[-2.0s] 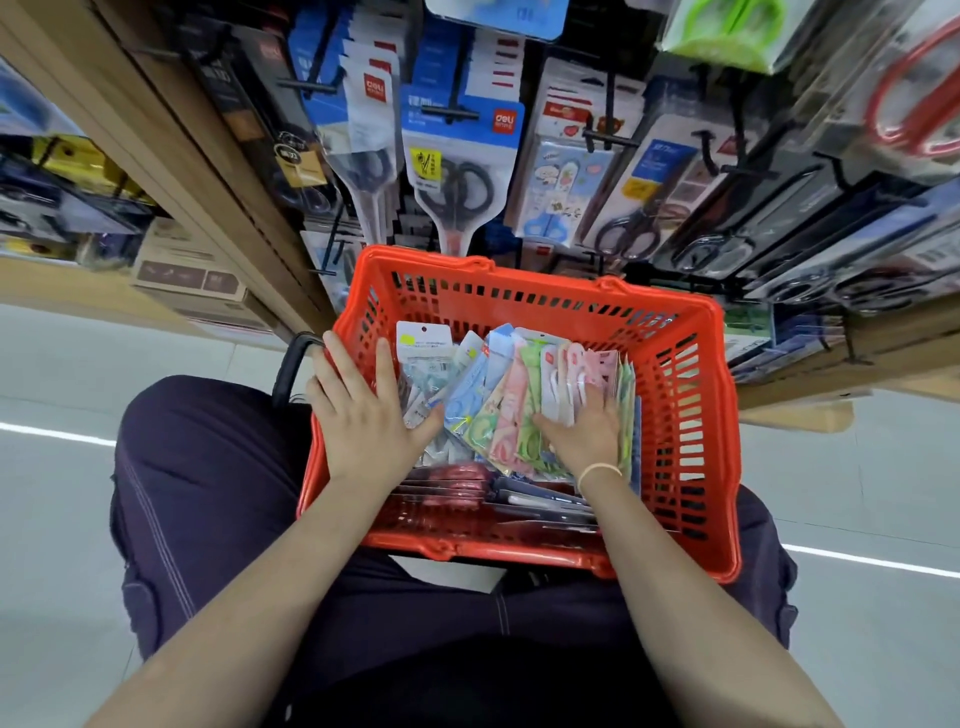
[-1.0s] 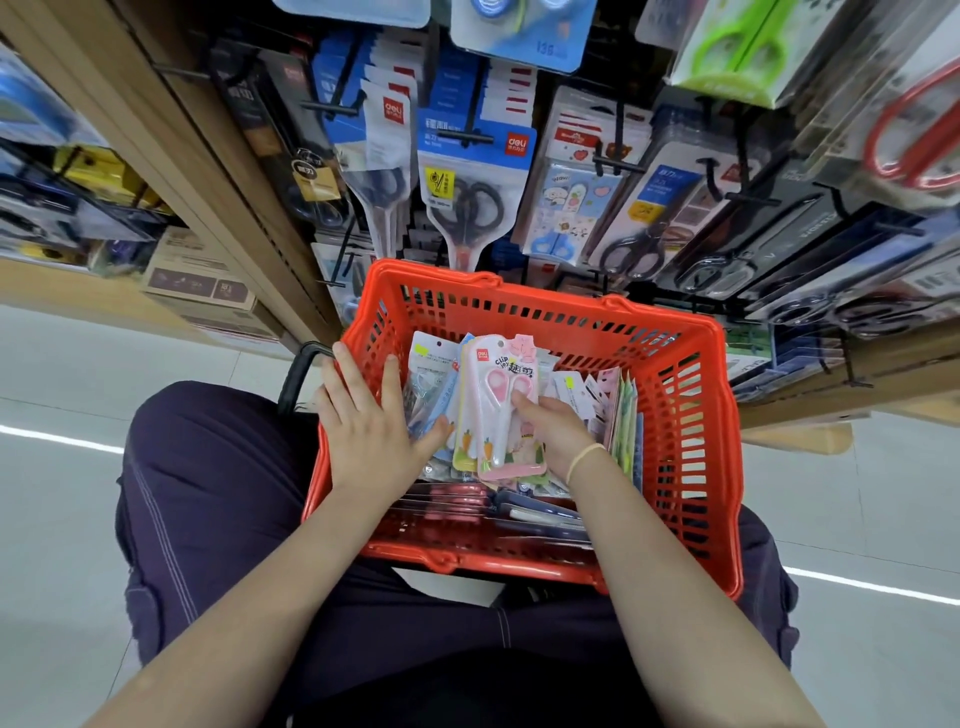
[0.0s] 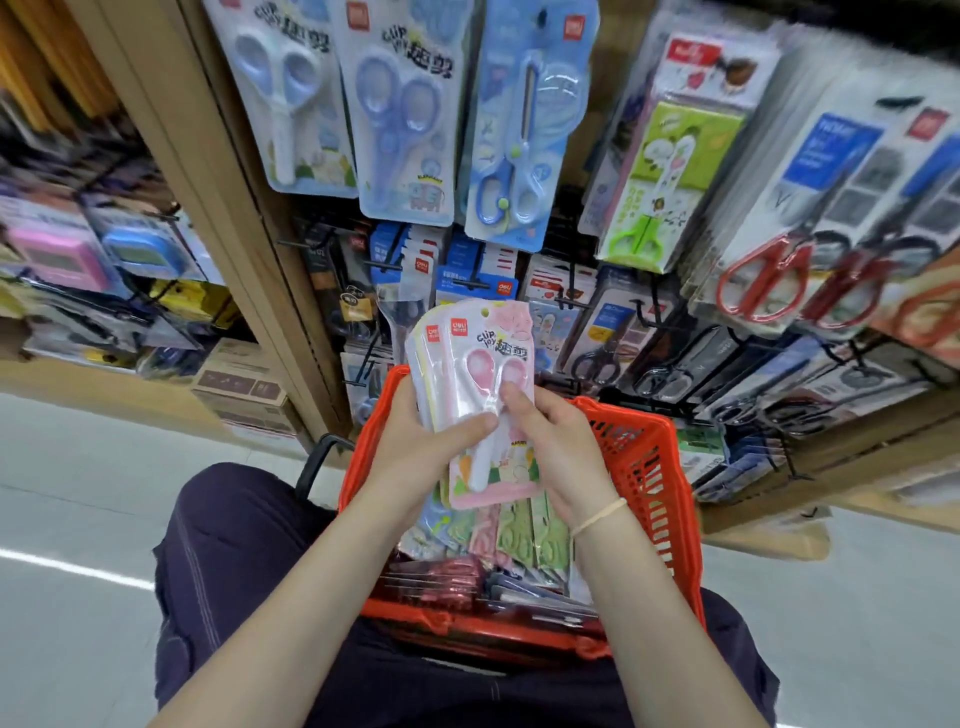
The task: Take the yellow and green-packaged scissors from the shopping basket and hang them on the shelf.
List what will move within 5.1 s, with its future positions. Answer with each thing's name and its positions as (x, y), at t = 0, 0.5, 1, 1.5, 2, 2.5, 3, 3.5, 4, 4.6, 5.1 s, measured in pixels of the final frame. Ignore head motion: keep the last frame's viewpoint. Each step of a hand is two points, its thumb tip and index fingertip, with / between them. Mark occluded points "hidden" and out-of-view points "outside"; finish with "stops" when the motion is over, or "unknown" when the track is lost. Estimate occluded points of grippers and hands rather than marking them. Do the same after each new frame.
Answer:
pink Clip Joy scissors pack: (492, 399) (445, 160) (256, 109) outside (63, 5) outside outside hidden hidden hidden hidden
yellow Clip Joy scissors pack: (435, 383) (384, 254) (223, 262) (143, 223) (152, 224) (179, 218) (258, 143) (242, 69) (228, 40) hidden hidden
light blue Clip Joy scissors pack: hidden hidden (185, 268) (170, 277) (175, 278) (221, 280) (237, 262) (233, 258) (264, 230) (307, 100) (305, 105)
left hand: (501, 423)/(456, 369) (440, 274)/(418, 242) (266, 275)/(229, 246) (179, 237)/(181, 222) (187, 250)/(185, 225) (217, 254)/(216, 225) (188, 253)/(175, 238) (167, 251)/(158, 227) (203, 228)/(205, 219) (229, 165)/(209, 133) (225, 162)/(206, 130)
right hand: (498, 388)/(489, 391) (503, 298)/(492, 289) (464, 251)/(445, 265) (324, 133)/(325, 161) (317, 142)/(318, 168) (301, 237)/(317, 279) (329, 216)/(326, 221) (301, 143)/(309, 156) (294, 232)/(296, 278) (275, 132)/(269, 134) (276, 135)/(293, 141)

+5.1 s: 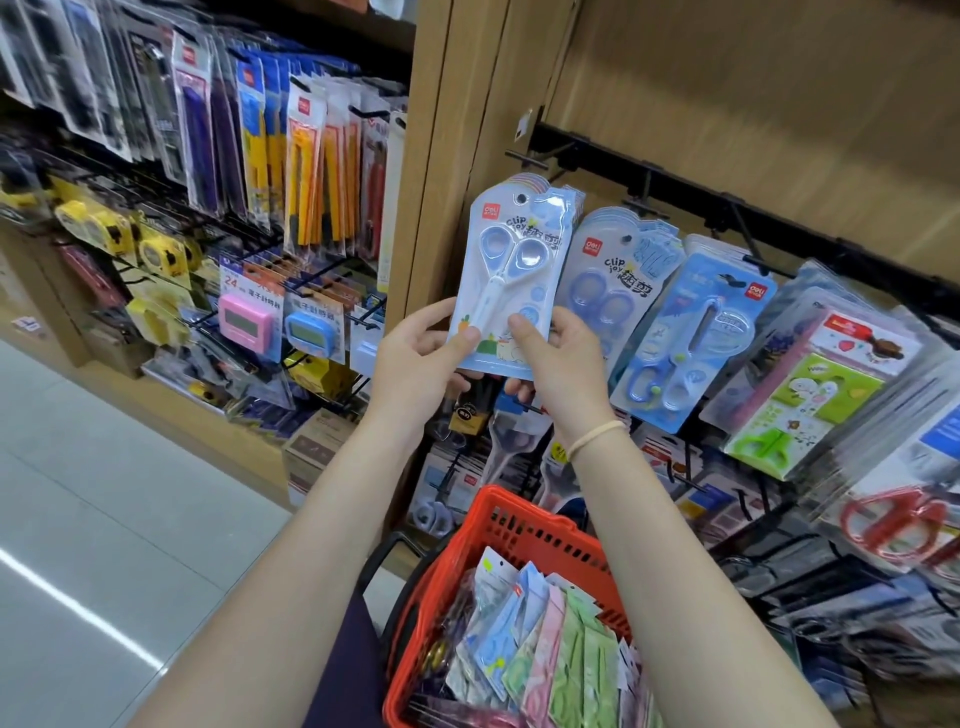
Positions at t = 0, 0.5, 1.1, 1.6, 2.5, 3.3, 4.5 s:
pale green scissors pack: (570, 660) (570, 660) (570, 660) (570, 660) (538, 629) (588, 598) (880, 483)
plain pink scissors pack: (543, 653) (543, 653) (543, 653) (543, 653) (518, 641) (557, 619) (833, 477)
left hand: (471, 325)/(458, 296) (477, 316)/(470, 264) (500, 508)/(487, 465) (476, 631)/(439, 558) (502, 628)/(442, 558) (534, 612)/(508, 552) (804, 516)/(731, 440)
right hand: (514, 315)/(519, 317) (519, 318)/(545, 236) (533, 497)/(547, 469) (512, 665)/(535, 646) (513, 625)/(522, 653) (567, 614)/(562, 607) (843, 451)/(776, 459)

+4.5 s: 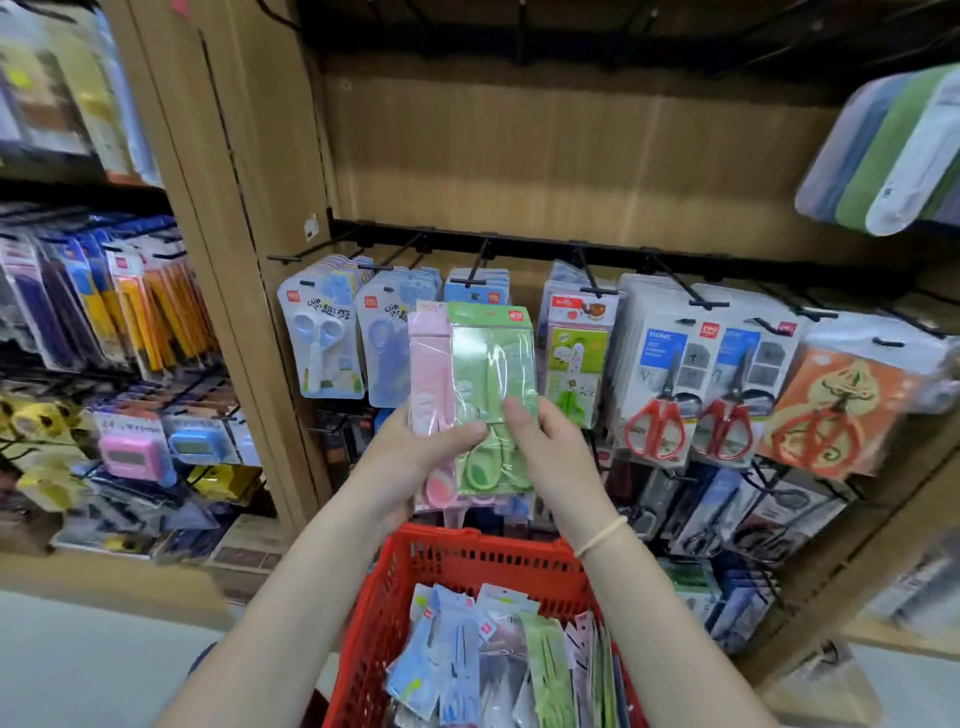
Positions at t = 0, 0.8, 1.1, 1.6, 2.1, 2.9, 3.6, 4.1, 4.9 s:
pale green scissors pack: (492, 398) (329, 179) (277, 107) (285, 103) (278, 98) (253, 24) hidden hidden hidden
plain pink scissors pack: (432, 402) (179, 202) (111, 164) (123, 154) (149, 158) (249, 179) (298, 115) (294, 107) hidden
orange and teal scissors pack: hidden hidden hidden hidden hidden (176, 151) (186, 167) (191, 170) (265, 122)
lime green scissors pack: hidden hidden hidden hidden hidden (127, 111) (113, 143) (115, 151) (163, 161)
left hand: (496, 438)/(474, 406) (233, 216)/(214, 198) (176, 183)/(143, 164) (185, 179)/(147, 164) (155, 161)/(181, 161) (194, 156)/(205, 149) (193, 184)/(167, 163) (191, 190)/(167, 170) (172, 176)/(167, 160)
right hand: (502, 387)/(496, 409) (328, 91)/(331, 115) (261, 7)/(275, 47) (264, 3)/(274, 30) (290, 45)/(317, 63) (261, 98)/(255, 109) (271, 1)/(271, 33) outside/(263, 17) (252, 34)/(251, 43)

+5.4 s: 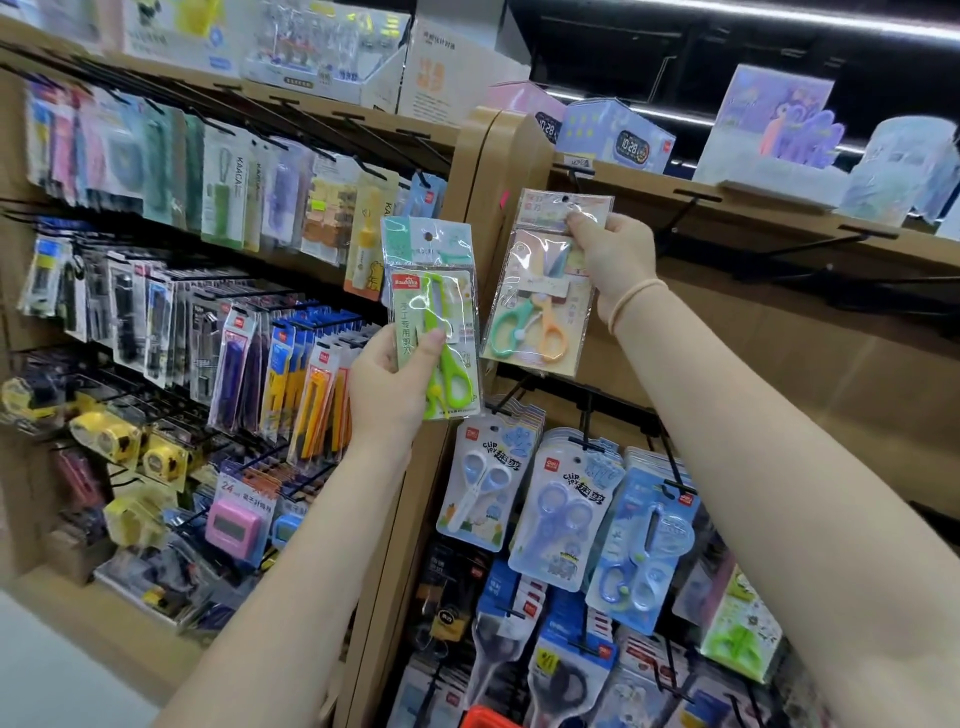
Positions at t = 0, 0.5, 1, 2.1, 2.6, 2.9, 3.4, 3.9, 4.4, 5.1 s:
lime green scissors pack: (434, 318) (436, 317) (481, 313) (540, 278) (541, 284) (543, 284) (530, 292) stops
left hand: (439, 327)/(439, 318) (438, 327)/(439, 314) (479, 327)/(480, 319) (522, 311)/(499, 282) (530, 335)/(508, 278) (542, 338)/(514, 283) (525, 598)/(514, 569) outside outside outside
right hand: (571, 217)/(562, 228) (571, 230)/(571, 243) (581, 219)/(591, 261) (570, 203)/(571, 222) (570, 247)/(584, 202) (562, 259)/(573, 222) (568, 560)/(564, 553) outside outside outside

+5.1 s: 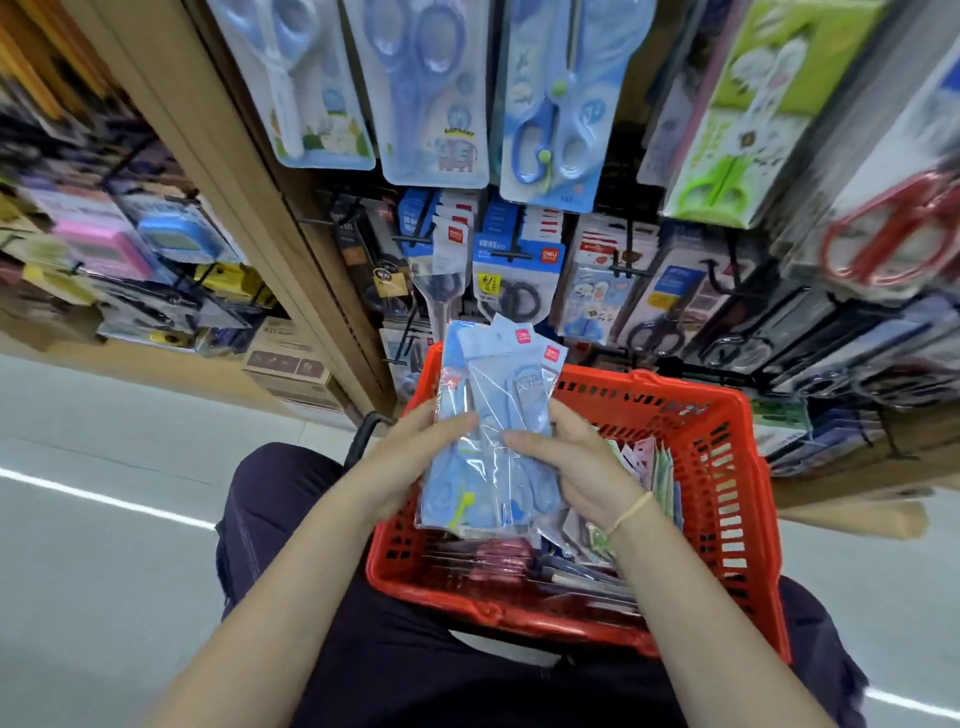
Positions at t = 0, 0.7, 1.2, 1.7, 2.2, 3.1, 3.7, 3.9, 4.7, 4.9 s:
plain blue scissors pack: (514, 428) (404, 311) outside outside hidden hidden hidden hidden hidden hidden
blue scissors pack with yellow spring: (458, 435) (363, 77) outside outside hidden hidden hidden hidden outside hidden
left hand: (490, 430)/(482, 405) (394, 262)/(383, 210) outside unknown
right hand: (498, 449)/(500, 414) (421, 274)/(427, 316) outside unknown

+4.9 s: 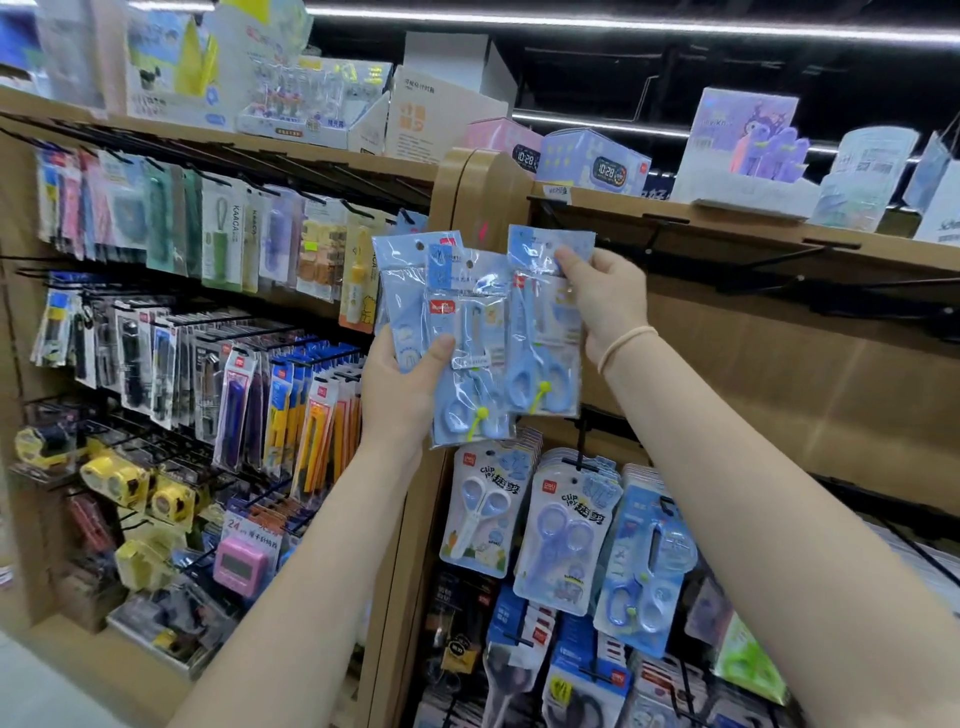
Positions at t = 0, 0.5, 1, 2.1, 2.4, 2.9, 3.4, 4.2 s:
blue scissors pack with yellow spring: (470, 348) (458, 354) (479, 345) (530, 307) (532, 310) hidden hidden hidden
plain blue scissors pack: (402, 300) (392, 306) (408, 305) (430, 334) (443, 333) (521, 327) (527, 306) (530, 312)
left hand: (447, 338)/(432, 315) (435, 348)/(424, 326) (459, 338)/(441, 324) (435, 334)/(425, 324) (449, 335)/(442, 325) (524, 325)/(510, 319) (508, 331)/(486, 291) (534, 364)/(498, 304)
right hand: (553, 256)/(556, 280) (551, 234)/(553, 261) (560, 235)/(575, 269) (546, 226)/(556, 258) (548, 243)/(554, 277) (537, 256)/(543, 287) (550, 227)/(561, 263) (533, 292)/(564, 235)

